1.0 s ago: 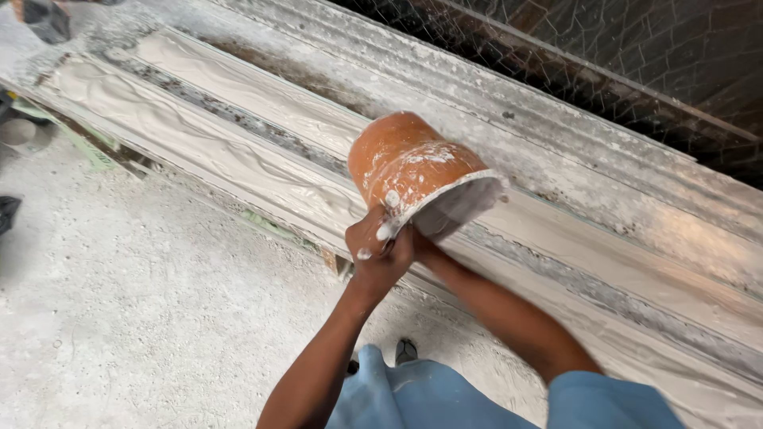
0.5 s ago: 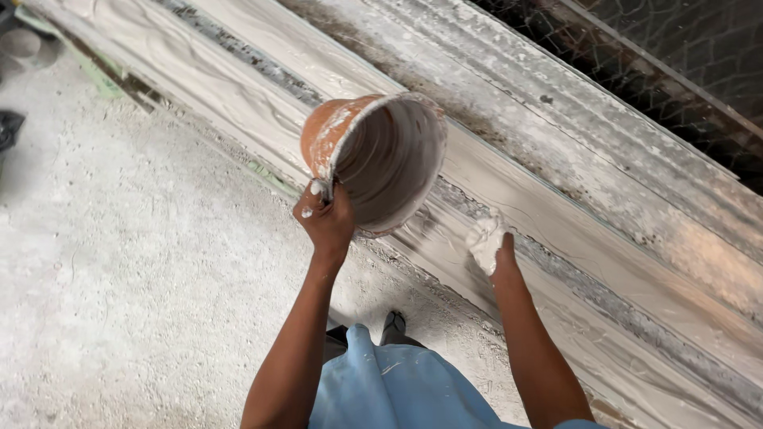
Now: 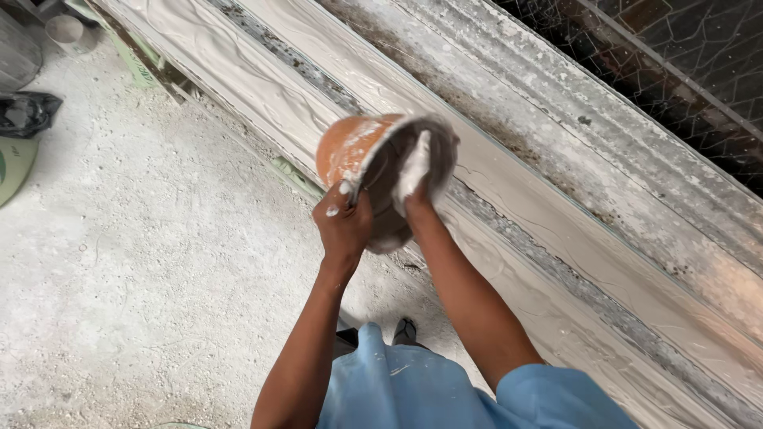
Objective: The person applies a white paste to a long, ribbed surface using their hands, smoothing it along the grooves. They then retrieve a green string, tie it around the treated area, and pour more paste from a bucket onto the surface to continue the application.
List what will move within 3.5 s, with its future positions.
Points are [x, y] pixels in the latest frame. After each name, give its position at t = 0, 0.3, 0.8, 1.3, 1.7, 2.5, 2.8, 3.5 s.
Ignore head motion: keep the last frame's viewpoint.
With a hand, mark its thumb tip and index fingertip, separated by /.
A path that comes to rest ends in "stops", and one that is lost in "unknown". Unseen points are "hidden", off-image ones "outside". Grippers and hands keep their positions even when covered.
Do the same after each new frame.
orange plastic bucket: [387, 176] [360, 178] [316, 129] [257, 128] [209, 138] outside outside outside
left hand: [360, 189]/[360, 191] [303, 162]/[308, 159] [251, 129]/[250, 119] [175, 140]/[187, 149] [126, 163]/[136, 172] outside outside outside
right hand: [429, 138]/[416, 132] [347, 243]/[352, 199] [323, 190]/[326, 144] [384, 123]/[373, 132] [412, 119]/[412, 131] [283, 76]/[291, 78] [266, 43]/[277, 51] [242, 27]/[250, 39]

